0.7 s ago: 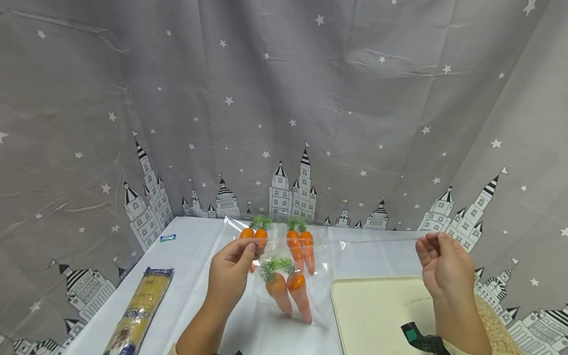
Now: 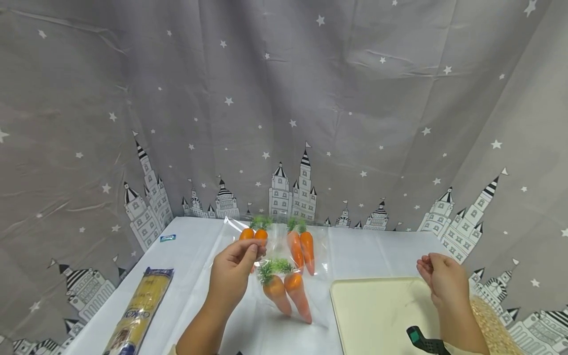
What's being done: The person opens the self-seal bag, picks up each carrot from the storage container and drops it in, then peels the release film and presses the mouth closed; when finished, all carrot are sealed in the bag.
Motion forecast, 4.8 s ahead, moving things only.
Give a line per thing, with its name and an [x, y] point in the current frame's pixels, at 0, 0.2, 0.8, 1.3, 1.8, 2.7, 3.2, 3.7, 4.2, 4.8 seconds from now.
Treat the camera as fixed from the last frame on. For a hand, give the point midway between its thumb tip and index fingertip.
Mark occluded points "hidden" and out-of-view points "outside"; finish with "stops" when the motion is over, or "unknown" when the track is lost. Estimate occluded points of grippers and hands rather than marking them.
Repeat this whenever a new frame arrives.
thin clear release film strip: [411, 293] [411, 299] [416, 299] [421, 300] [425, 298] stops
right hand: [417, 253] [425, 256] [430, 259] [442, 257] [443, 250] [414, 241] [368, 237] [331, 245] [310, 247] [317, 249]

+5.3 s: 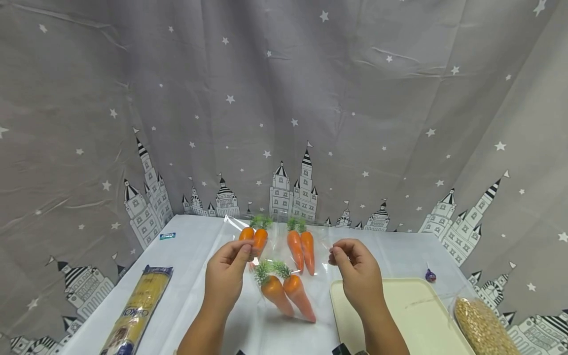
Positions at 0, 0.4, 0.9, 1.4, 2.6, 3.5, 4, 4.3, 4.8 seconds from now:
left hand: [242, 244] [241, 242] [247, 246] [246, 249] [252, 249] [250, 250] [250, 250] [250, 251] [254, 255]
right hand: [323, 248] [327, 247] [327, 246] [329, 250] [330, 256] [334, 250] [330, 250] [316, 244] [263, 253]

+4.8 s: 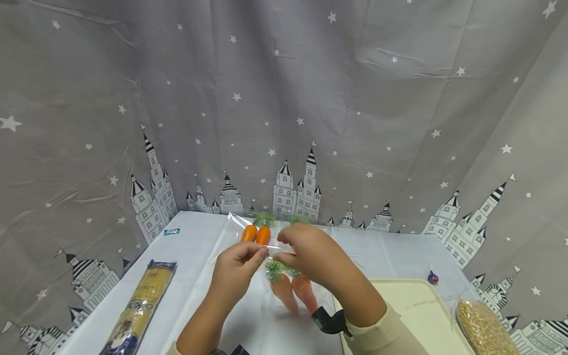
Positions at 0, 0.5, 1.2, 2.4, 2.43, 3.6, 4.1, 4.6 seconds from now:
clear self-seal bag with two carrots: [294, 282] [291, 282] [290, 285] [289, 283] [290, 283] [277, 299] [257, 308] [253, 308]
left hand: [258, 252] [255, 252] [250, 250] [263, 265] [265, 269] [258, 286] [236, 299] [227, 297]
right hand: [267, 250] [270, 258] [303, 259] [317, 252] [317, 251] [286, 306] [272, 322] [270, 326]

